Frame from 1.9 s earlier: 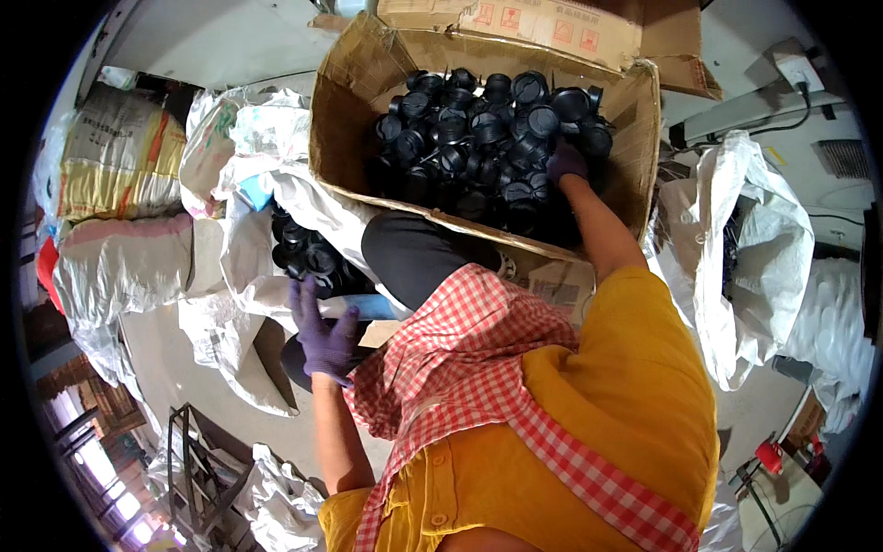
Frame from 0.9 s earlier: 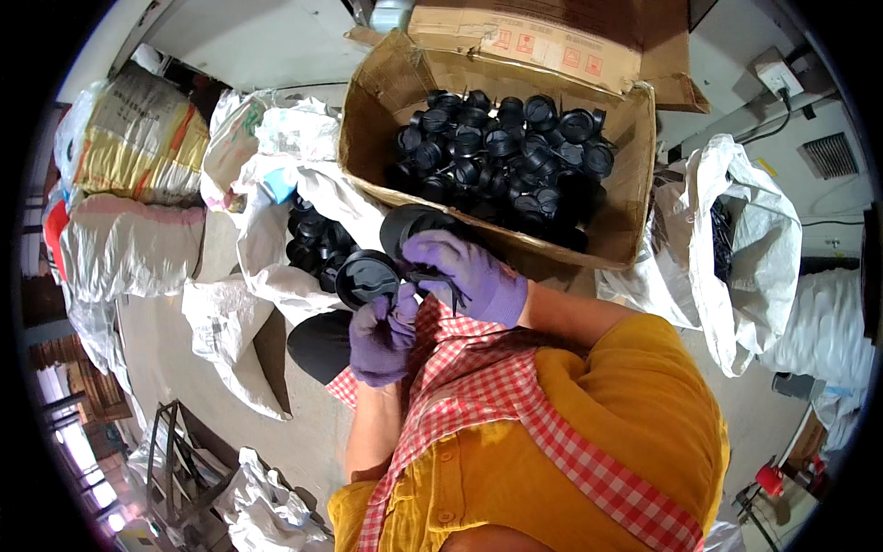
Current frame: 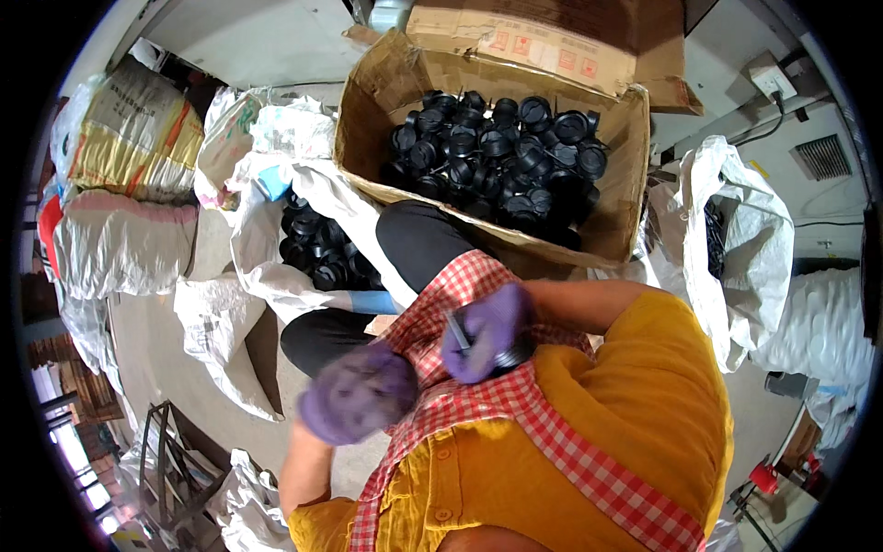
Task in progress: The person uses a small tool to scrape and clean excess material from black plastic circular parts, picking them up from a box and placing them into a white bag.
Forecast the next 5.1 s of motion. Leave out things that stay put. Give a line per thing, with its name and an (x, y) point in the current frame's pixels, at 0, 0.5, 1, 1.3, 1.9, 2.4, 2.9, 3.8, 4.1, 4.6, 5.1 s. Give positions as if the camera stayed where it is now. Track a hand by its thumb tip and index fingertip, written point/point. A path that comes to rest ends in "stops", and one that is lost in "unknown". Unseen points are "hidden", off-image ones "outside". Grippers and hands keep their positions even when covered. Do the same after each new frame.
black plastic cap pair: (499, 352) (399, 307) (321, 253) hidden hidden hidden hidden hidden hidden hidden hidden
black plastic cap pair: hidden hidden hidden hidden (527, 203) (417, 300) (428, 340) (447, 309) (324, 253) hidden hidden
black plastic cap pair: hidden hidden hidden hidden hidden hidden hidden hidden (516, 171) (488, 162) (417, 237)
thin dark stick tool: (457, 328) (431, 261) hidden hidden hidden (465, 294) (450, 323) hidden hidden hidden hidden
left hand: (357, 383)/(374, 370) (423, 315)/(410, 287) (330, 268)/(303, 238) (352, 307)/(320, 279) (380, 277)/(365, 245) (411, 288)/(415, 265) (405, 358)/(410, 330) (424, 319)/(428, 276) (327, 280)/(283, 253) (429, 239)/(406, 208) (414, 246)/(409, 210)
right hand: (475, 365)/(470, 367) (394, 267)/(397, 258) (502, 151)/(510, 149) (544, 123)/(548, 109) (530, 178)/(537, 163) (450, 296)/(441, 273) (454, 343)/(455, 336) (465, 170)/(476, 171) (513, 156)/(527, 158) (500, 181)/(501, 182) (703, 169)/(726, 168)

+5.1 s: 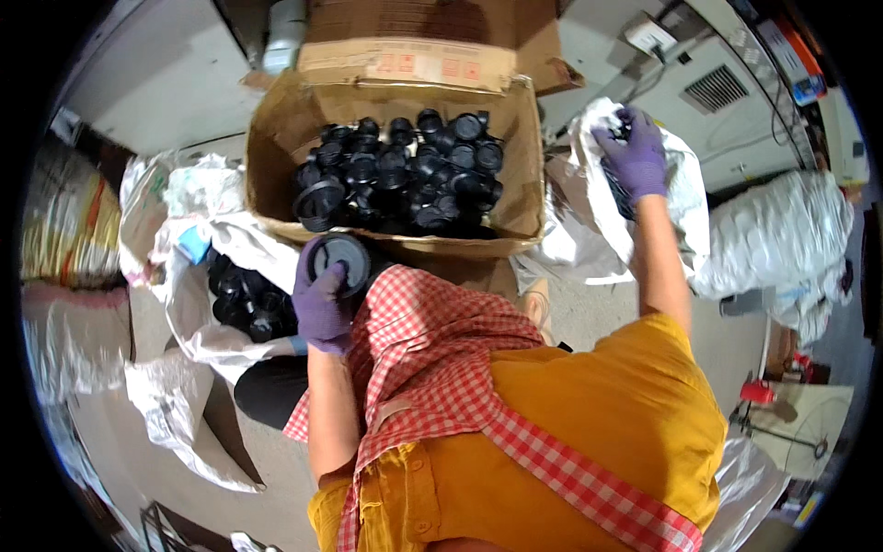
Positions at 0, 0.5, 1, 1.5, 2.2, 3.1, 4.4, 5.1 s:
black plastic cap pair: (338, 262) (368, 319) (386, 417) (346, 306) hidden hidden hidden hidden
black plastic cap pair: hidden hidden hidden hidden (479, 155) (319, 310) (322, 303) hidden
left hand: (336, 271)/(325, 239) (361, 323)/(359, 283) (339, 415)/(349, 382) (367, 322)/(349, 283) (276, 336)/(246, 320) (316, 321)/(325, 298) (314, 317)/(297, 273) (302, 305)/(283, 287)
right hand: (592, 132)/(615, 125) (449, 227)/(432, 208) (444, 373)/(449, 373) (326, 254)/(319, 251) (465, 158)/(469, 155) (350, 312)/(328, 277) (392, 176)/(384, 175) (418, 167)/(411, 167)

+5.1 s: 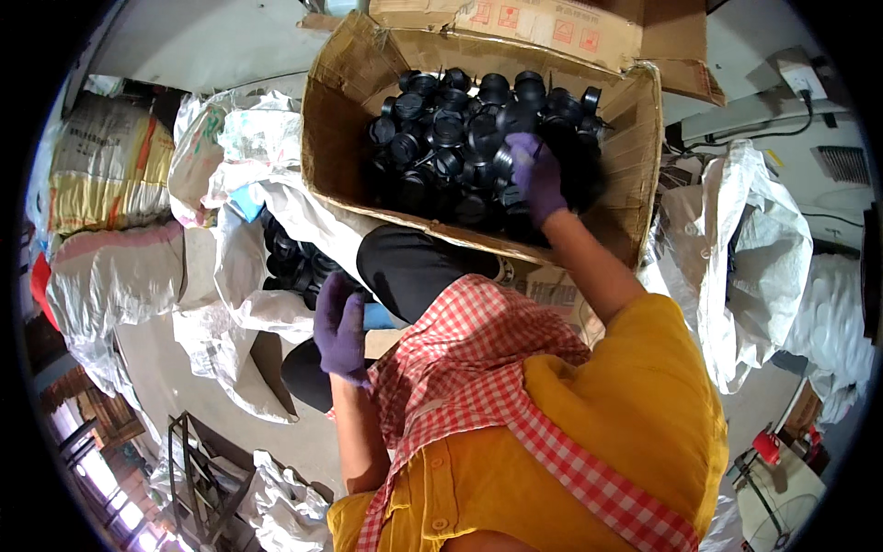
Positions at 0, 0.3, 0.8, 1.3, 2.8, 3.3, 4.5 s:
black plastic cap pair: (502, 135) (416, 229) (391, 358) (433, 413) hidden hidden hidden
black plastic cap pair: hidden hidden hidden hidden (418, 184) (396, 343) (372, 392)
thin dark stick tool: hidden hidden (448, 336) (440, 373) hidden (453, 332) (417, 291)
left hand: (359, 302)/(339, 276) (398, 278)/(399, 235) (355, 350)/(389, 305) (404, 421)/(412, 408) (360, 293)/(346, 267) (392, 346)/(393, 308) (342, 398)/(342, 344)
right hand: (511, 149)/(502, 145) (415, 285)/(401, 275) (451, 343)/(409, 325) (464, 415)/(471, 399) (446, 163)/(436, 156) (441, 325)/(401, 301) (389, 324)/(407, 343)

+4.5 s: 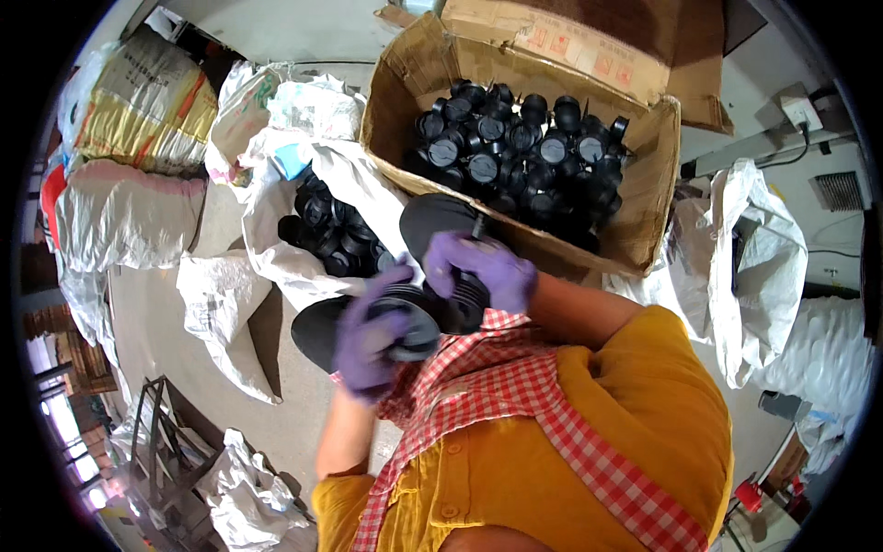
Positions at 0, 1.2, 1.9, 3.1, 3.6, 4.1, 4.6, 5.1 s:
black plastic cap pair: hidden (470, 173) (414, 277) (445, 304) (338, 236) hidden hidden hidden
black plastic cap pair: hidden hidden hidden hidden hidden (582, 158) (452, 221) (436, 246)
thin dark stick tool: (479, 228) hidden hidden (482, 246) (502, 230) (521, 214) (538, 200) hidden
left hand: (381, 319)/(388, 273) (375, 286)/(358, 264) (410, 277)/(401, 247) (455, 319)/(447, 275) (353, 251)/(311, 217) (359, 282)/(340, 262) (450, 220)/(435, 180) (424, 250)/(416, 210)
right hand: (446, 254)/(457, 279) (482, 182)/(485, 167) (488, 313)/(467, 277) (447, 251)/(448, 251) (543, 161)/(555, 164) (566, 156)/(576, 150) (510, 206)/(503, 195) (747, 240)/(764, 226)

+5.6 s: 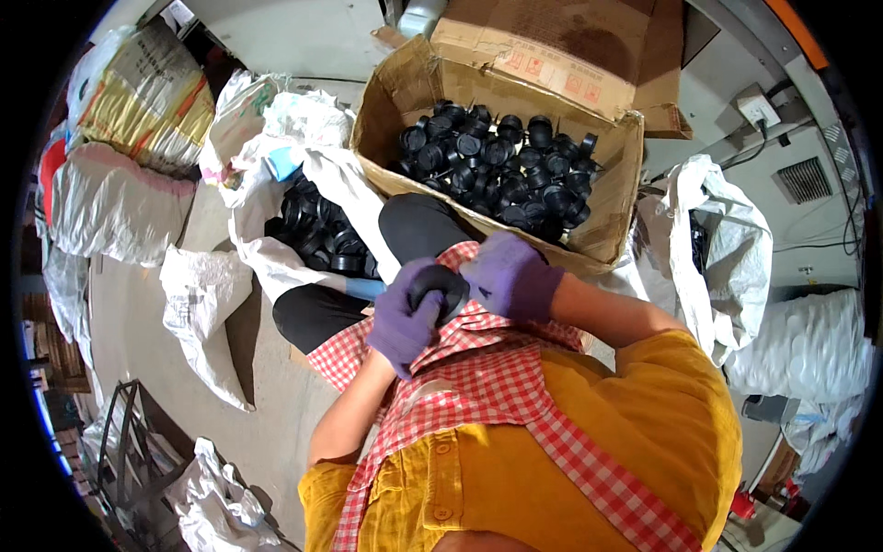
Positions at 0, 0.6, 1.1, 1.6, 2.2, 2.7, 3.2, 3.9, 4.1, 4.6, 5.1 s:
black plastic cap pair: (439, 293) (424, 280) (390, 259) (313, 230) hidden hidden hidden hidden hidden hidden hidden
black plastic cap pair: hidden hidden hidden (464, 177) (461, 168) (401, 249) (472, 335) (413, 245) (335, 234) hidden hidden
thin dark stick tool: hidden (500, 229) hidden hidden hidden (480, 245) (447, 303) hidden hidden hidden hidden
left hand: (432, 301)/(435, 265) (440, 310)/(434, 279) (388, 278)/(384, 235) (317, 245)/(297, 223) (328, 232)/(317, 216) (391, 272)/(387, 238) (402, 358)/(425, 327) (404, 260)/(396, 215) (335, 242)/(322, 207) (327, 228)/(310, 211) (334, 216)/(325, 203)
right hand: (477, 296)/(470, 280) (453, 197)/(464, 214) (480, 151)/(487, 159) (456, 193)/(461, 185) (470, 171)/(469, 171) (451, 240)/(439, 212) (465, 344)/(480, 346) (424, 193)/(408, 182) (448, 160)/(446, 154) (426, 147)/(435, 136) (446, 140)/(446, 139)

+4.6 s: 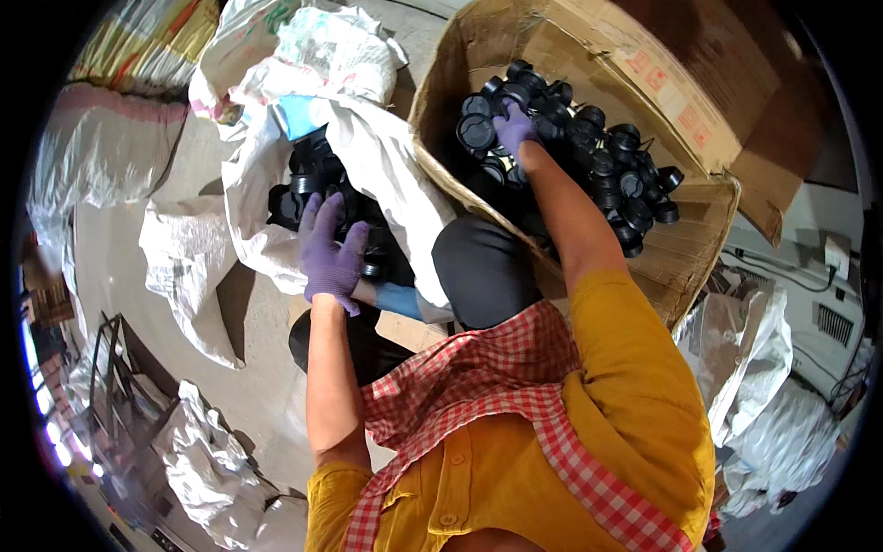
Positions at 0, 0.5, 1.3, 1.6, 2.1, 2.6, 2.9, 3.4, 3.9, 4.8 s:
black plastic cap pair: (477, 131) (505, 161) (483, 404) (295, 392) (493, 290) (327, 212) (327, 212) hidden hidden hidden
black plastic cap pair: hidden hidden hidden hidden hidden (548, 186) (555, 163) (460, 328) (464, 456) (459, 317)
thin dark stick tool: hidden hidden (519, 394) (595, 345) (528, 245) (547, 274) (560, 294) (582, 330) (536, 413) hidden
left hand: (361, 228)/(338, 199) (376, 225)/(362, 197) (455, 437)/(494, 414) (335, 474)/(324, 393) (498, 335)/(525, 298) (379, 284)/(340, 240) (406, 276)/(389, 240) (447, 323)/(439, 271) (424, 459)/(451, 445) (444, 331)/(464, 289)
right hand: (494, 118)/(506, 105) (552, 158)/(550, 155) (515, 439)/(511, 413) (543, 400)/(535, 401) (519, 229)/(509, 210) (554, 161)/(555, 159) (560, 155)/(560, 152) (540, 323)/(545, 304) (540, 440)/(535, 434) (576, 177)/(576, 171)

